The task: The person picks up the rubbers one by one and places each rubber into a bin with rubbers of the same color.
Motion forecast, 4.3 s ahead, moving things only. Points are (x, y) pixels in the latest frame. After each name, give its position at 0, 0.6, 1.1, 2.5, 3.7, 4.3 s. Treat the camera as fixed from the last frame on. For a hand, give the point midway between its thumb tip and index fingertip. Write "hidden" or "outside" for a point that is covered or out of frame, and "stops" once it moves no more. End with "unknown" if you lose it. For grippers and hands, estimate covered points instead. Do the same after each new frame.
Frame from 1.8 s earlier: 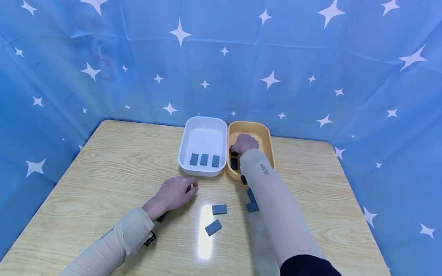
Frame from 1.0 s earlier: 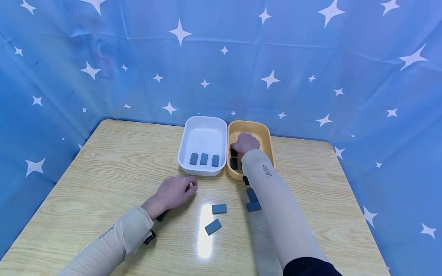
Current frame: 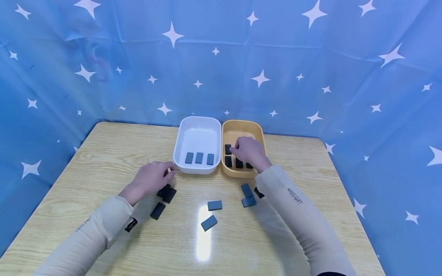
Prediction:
blue-grey rubber: (209, 223) (209, 223) (209, 223) (211, 221) (209, 211) (209, 191)
left hand: (181, 173) (171, 174) (172, 178) (220, 225) (219, 214) (219, 193)
right hand: (240, 152) (241, 161) (240, 171) (236, 196) stops

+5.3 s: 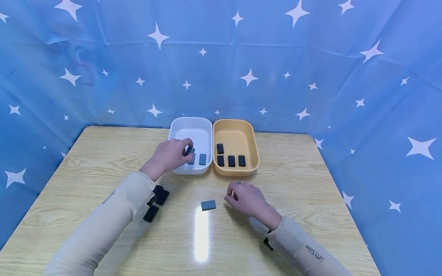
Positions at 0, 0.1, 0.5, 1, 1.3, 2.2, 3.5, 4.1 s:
blue-grey rubber: (189, 151) (188, 149) (186, 143) (187, 142) (187, 143) hidden (185, 147) (185, 147)
left hand: (197, 152) (195, 150) (192, 143) (191, 144) (192, 146) (190, 146) (182, 144) (180, 156)

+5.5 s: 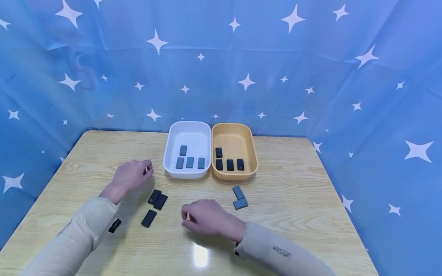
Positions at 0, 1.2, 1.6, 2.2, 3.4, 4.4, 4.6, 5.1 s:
black rubber: (148, 219) (148, 218) (147, 218) (147, 223) (174, 216) (211, 196) (216, 190) (227, 171)
left hand: (156, 171) (152, 171) (153, 172) (153, 172) (160, 176) (169, 182) (171, 183) (175, 184)
right hand: (189, 222) (150, 226) (150, 224) (151, 222) (179, 216) (216, 197) (221, 191) (233, 173)

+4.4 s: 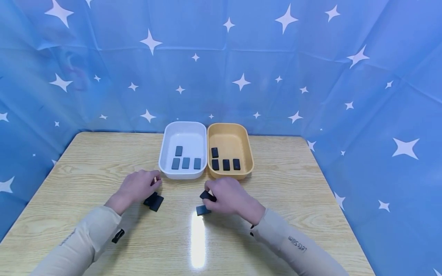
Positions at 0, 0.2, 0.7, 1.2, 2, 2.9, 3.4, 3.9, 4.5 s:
black rubber: (207, 196) (213, 190) (223, 170) (228, 158) (226, 148) (224, 149) (224, 152) stops
left hand: (165, 183) (167, 184) (171, 185) (175, 186) (176, 187) (170, 189) stops
right hand: (213, 197) (217, 191) (229, 172) (236, 160) (233, 149) stops

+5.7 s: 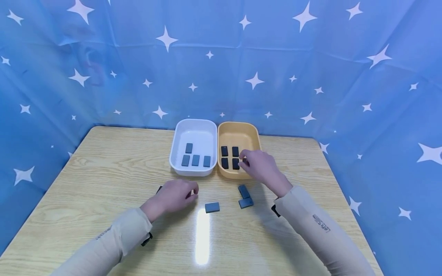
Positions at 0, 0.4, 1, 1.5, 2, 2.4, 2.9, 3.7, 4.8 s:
blue-grey rubber: (212, 207) (212, 207) (213, 207) (213, 207) (212, 209) (211, 209) (211, 194) (209, 159) (201, 141)
left hand: (201, 196) (215, 202) (220, 208) (220, 209) (217, 210) (215, 210) (216, 196) (213, 161) (205, 143)
right hand: (245, 163) (246, 178) (245, 197) (244, 198) (243, 199) (242, 200) (243, 202) (239, 203) (237, 205)

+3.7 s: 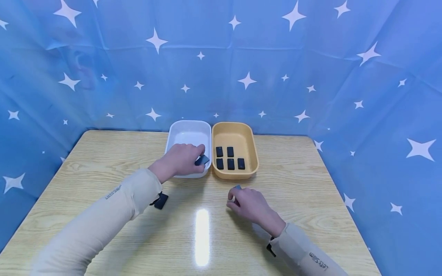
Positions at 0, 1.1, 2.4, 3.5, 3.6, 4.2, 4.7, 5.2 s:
blue-grey rubber: (202, 160) (195, 142) (194, 149) stops
left hand: (207, 162) (199, 144) (198, 153) (194, 148) (194, 148) (187, 155) (182, 169) (174, 183)

